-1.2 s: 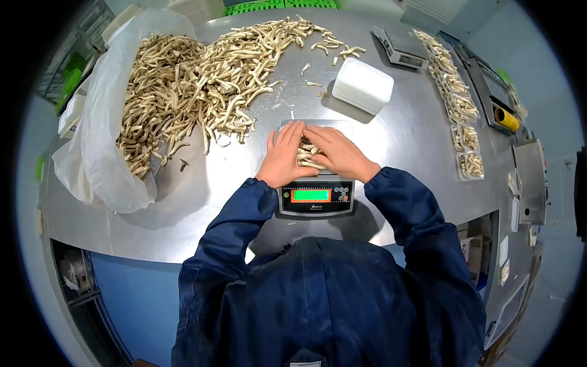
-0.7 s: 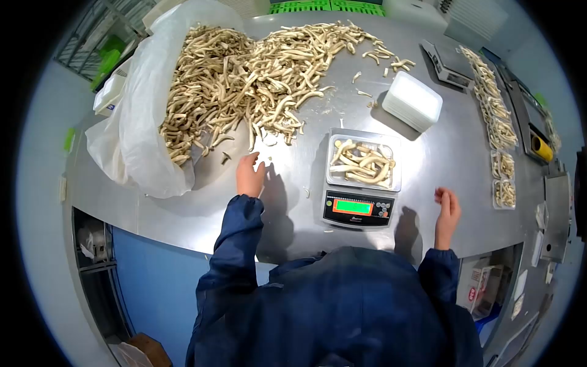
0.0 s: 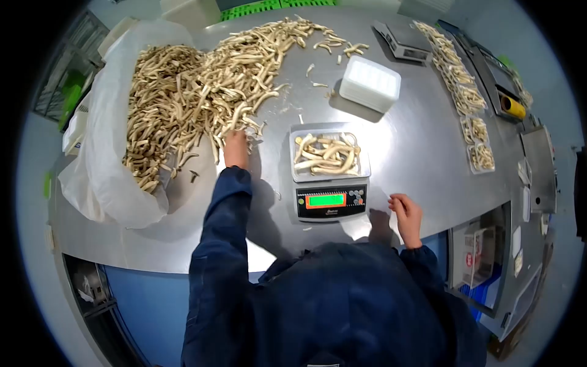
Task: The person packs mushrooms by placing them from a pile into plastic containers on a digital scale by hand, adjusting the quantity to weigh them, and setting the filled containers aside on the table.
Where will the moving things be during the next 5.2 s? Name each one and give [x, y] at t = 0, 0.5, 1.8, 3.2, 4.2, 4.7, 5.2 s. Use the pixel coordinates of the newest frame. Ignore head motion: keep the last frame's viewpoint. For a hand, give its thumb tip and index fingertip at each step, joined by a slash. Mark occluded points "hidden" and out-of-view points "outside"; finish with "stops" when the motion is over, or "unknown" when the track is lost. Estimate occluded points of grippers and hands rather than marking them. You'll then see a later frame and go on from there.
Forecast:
clear plastic tray filled with mushrooms: [327, 154] [327, 154] [327, 154] [327, 154] [322, 156] [323, 157] [427, 143]
left hand: [244, 138]/[244, 136] [256, 110]/[266, 106] [239, 142]/[233, 131] [240, 211]/[238, 199] [315, 178]/[287, 137] [246, 202]/[239, 188] [261, 191]/[255, 176]
right hand: [396, 200]/[392, 198] [392, 198]/[388, 195] [391, 164]/[389, 160] [344, 127]/[349, 127] [341, 147]/[345, 123] [350, 135]/[347, 134] [451, 162]/[448, 161]

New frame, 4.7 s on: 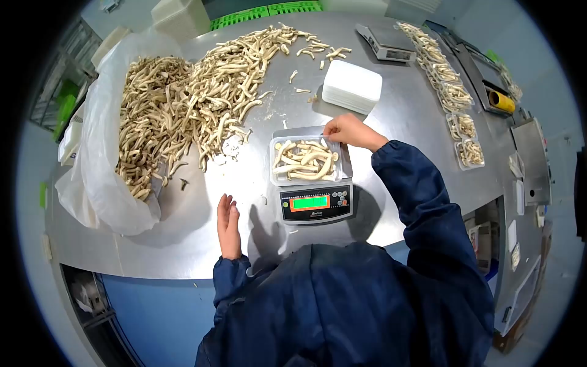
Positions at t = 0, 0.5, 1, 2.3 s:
clear plastic tray filled with mushrooms: [305, 161] [411, 142] [470, 155] [470, 151]
left hand: [232, 206]/[225, 193] [245, 195]/[240, 181] [239, 195]/[232, 183] [237, 197]/[227, 185]
right hand: [330, 137]/[327, 137] [435, 159]/[433, 158] [476, 148]/[477, 147] [486, 161]/[477, 157]

